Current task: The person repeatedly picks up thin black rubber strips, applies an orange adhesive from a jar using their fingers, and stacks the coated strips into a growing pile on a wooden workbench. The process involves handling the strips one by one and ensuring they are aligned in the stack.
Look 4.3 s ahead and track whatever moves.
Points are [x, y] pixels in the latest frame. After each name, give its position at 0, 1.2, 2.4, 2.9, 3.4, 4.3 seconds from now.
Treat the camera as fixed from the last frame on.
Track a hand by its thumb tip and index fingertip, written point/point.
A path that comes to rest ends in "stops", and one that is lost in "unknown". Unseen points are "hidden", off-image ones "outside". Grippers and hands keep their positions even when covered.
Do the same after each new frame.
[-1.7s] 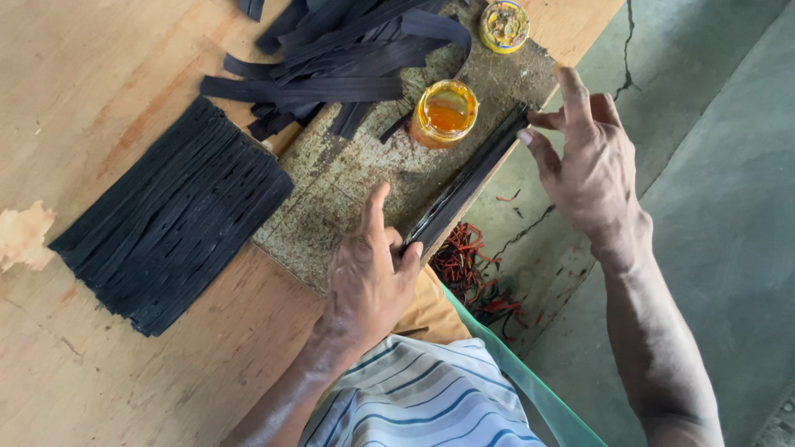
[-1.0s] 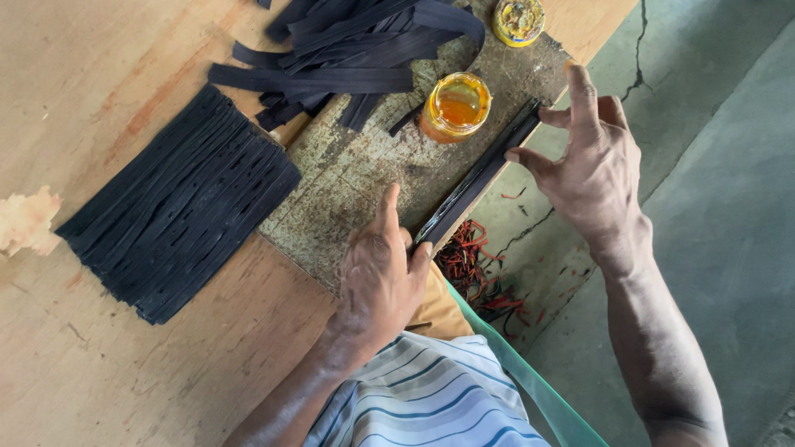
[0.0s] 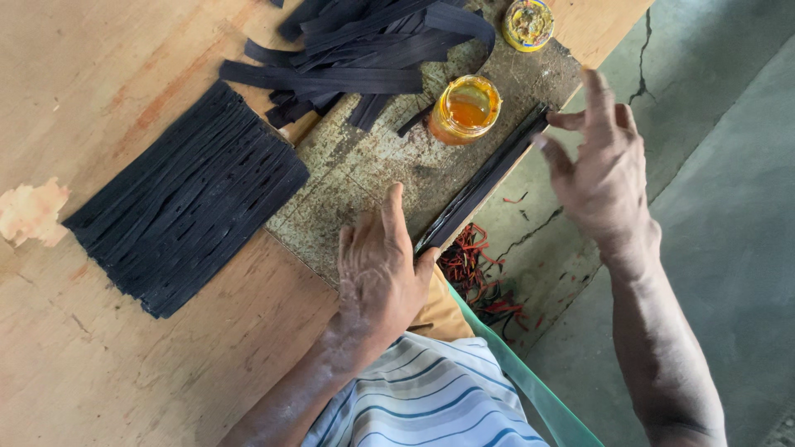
left hand: [435, 258]/[394, 183] [439, 276]/[408, 168] [446, 239]/[422, 157] [446, 241]/[423, 157] [442, 231]/[415, 164] [419, 208]/[403, 161]
right hand: [534, 139]/[592, 68] [519, 157]/[491, 97] [526, 215]/[559, 120] [535, 213]/[570, 124] [495, 237]/[540, 141] [486, 283]/[469, 230]

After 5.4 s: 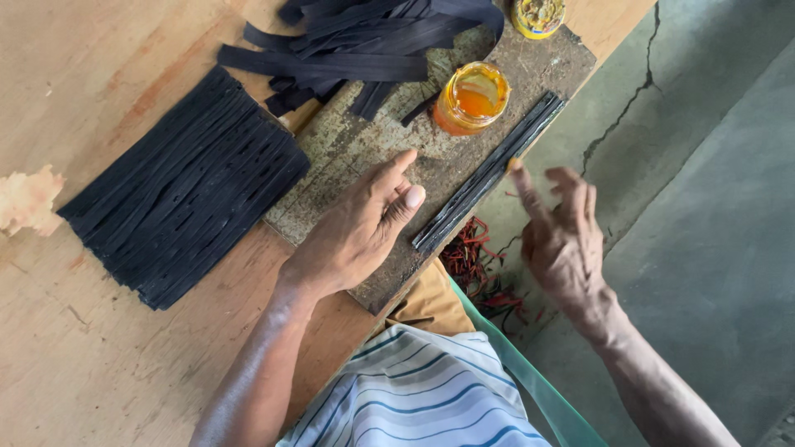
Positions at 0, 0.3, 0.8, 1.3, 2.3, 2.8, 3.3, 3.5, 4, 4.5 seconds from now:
black zipper-like strip: [487, 171] [487, 171] [487, 171] [487, 171] [546, 241] [449, 225] [284, 235] [189, 231] [118, 160] [99, 160]
left hand: [418, 199]/[411, 146] [417, 198]/[418, 151] [379, 141]/[387, 120] [418, 170]/[414, 138] [492, 255]/[513, 169] [363, 310]/[361, 217] [229, 304]/[196, 224] [137, 289]/[75, 229] [81, 243]/[17, 223] [45, 206]/outside
right hand: [541, 225]/[517, 168] [508, 254]/[480, 203] [491, 268]/[454, 242] [602, 101]/[636, 58] [657, 194]/[784, 40] [544, 179]/[591, 32] [398, 149]/[386, 13] [307, 116]/outside [210, 64]/outside [156, 96]/[89, 8]

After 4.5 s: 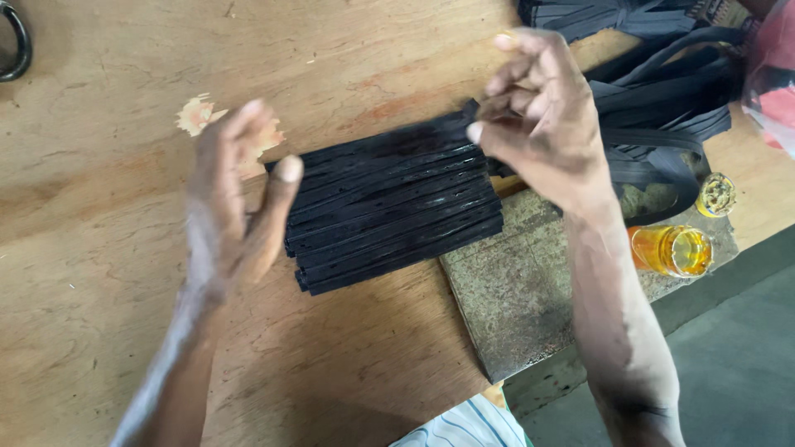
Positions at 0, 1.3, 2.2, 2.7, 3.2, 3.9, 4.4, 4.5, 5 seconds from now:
black zipper-like strip: hidden hidden hidden hidden [550, 210] [716, 341] [648, 323] [638, 320] [626, 315]
left hand: [296, 158]/[252, 110] [273, 173]/[219, 105] [244, 154]/[206, 100] [406, 176]/[412, 144] [565, 211]/[563, 212] [661, 362]/[677, 338] [603, 355]/[609, 320] [595, 350]/[600, 315] [584, 342]/[585, 310]
right hand: [473, 130]/[499, 49] [463, 113]/[489, 58] [572, 107]/[593, 72] [579, 176]/[603, 133] [553, 272]/[617, 217] outside [713, 293]/[777, 278] [704, 291]/[764, 276] [686, 290]/[751, 274]

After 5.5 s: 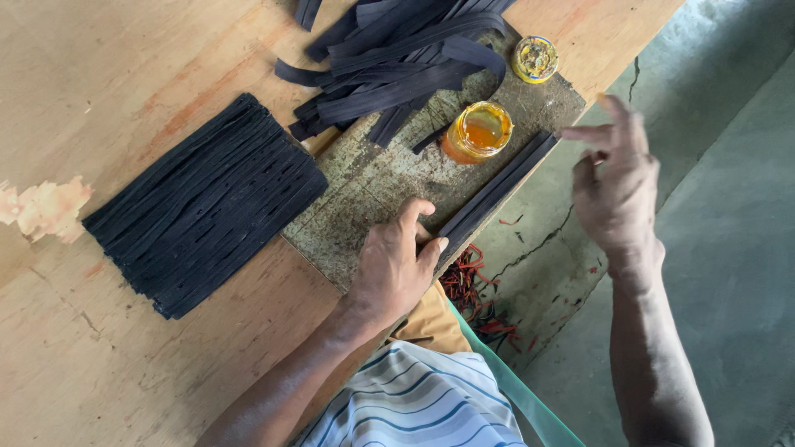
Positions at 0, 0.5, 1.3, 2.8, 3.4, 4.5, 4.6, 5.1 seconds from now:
left hand: [444, 241]/[431, 210] [439, 250]/[417, 211] [439, 251]/[415, 211] [453, 252]/[443, 195] [453, 256]/[447, 191] [449, 231]/[447, 189] stops
right hand: [594, 153]/[605, 101] [534, 160]/[587, 84] [511, 178]/[585, 91] [520, 203]/[509, 131] [525, 185]/[497, 121] [526, 229]/[556, 141] [524, 228]/[558, 139] [514, 250]/[520, 207]

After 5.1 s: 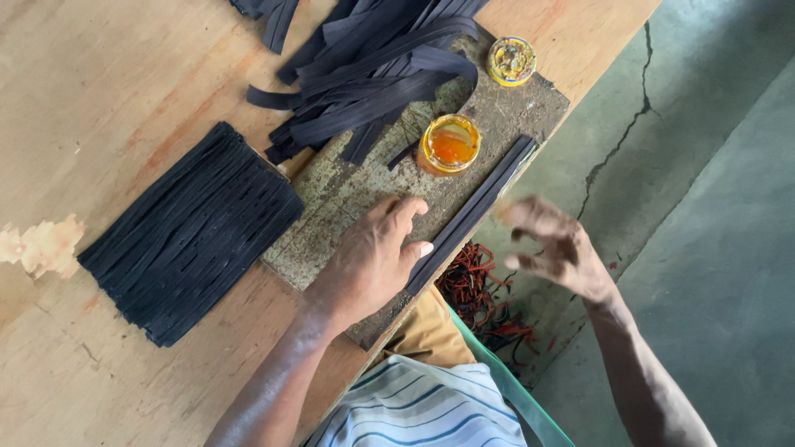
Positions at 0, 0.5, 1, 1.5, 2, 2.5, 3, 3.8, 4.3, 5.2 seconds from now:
black zipper-like strip: [471, 214] [469, 214] [469, 214] [469, 214] [469, 214] [469, 214] [469, 214] [470, 213] [475, 206] [483, 194]
left hand: [431, 245]/[425, 204] [426, 249]/[422, 210] [419, 251]/[422, 210] [410, 261]/[422, 213] [408, 244]/[417, 213] [407, 258]/[403, 263] [401, 260]/[402, 264] [405, 274]/[402, 276] [410, 280]/[406, 276] [429, 265]/[400, 193]
right hand: [508, 257]/[507, 215] [508, 240]/[542, 146] [488, 295]/[495, 239] [473, 306]/[451, 262] [470, 313]/[432, 271] [474, 322]/[433, 274] [460, 313]/[429, 277] [550, 209]/[540, 146] [461, 265]/[436, 209] [564, 127]/[611, 73]

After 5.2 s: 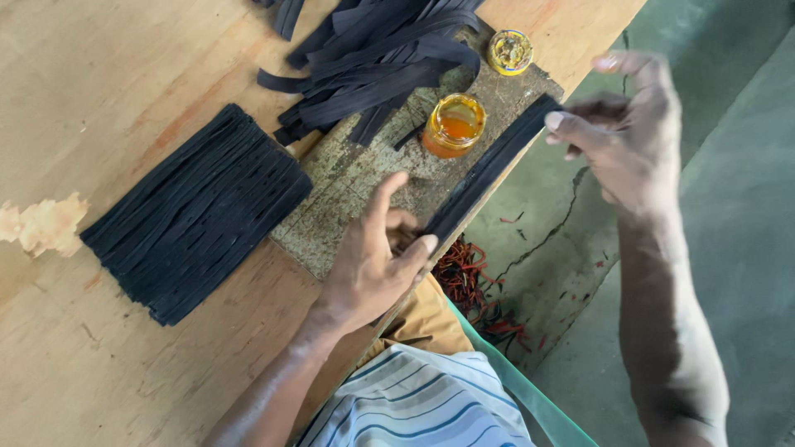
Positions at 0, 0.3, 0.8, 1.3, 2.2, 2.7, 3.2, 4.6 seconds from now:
black zipper-like strip: [482, 175] [475, 184] [475, 184] [474, 183] [473, 184] [473, 189] stops
left hand: [431, 242]/[403, 175] [426, 238]/[398, 180] [428, 236]/[403, 187] [429, 244]/[400, 193] [432, 247]/[404, 195] [433, 253]/[395, 194] [430, 265]/[394, 186] [417, 284]/[388, 188]
right hand: [558, 110]/[600, 59] [540, 132]/[581, 95] [578, 129]/[599, 87] [528, 146]/[563, 82] [510, 159]/[558, 80] [547, 147]/[578, 80] [555, 153]/[589, 71] [622, 170]/[658, 106]

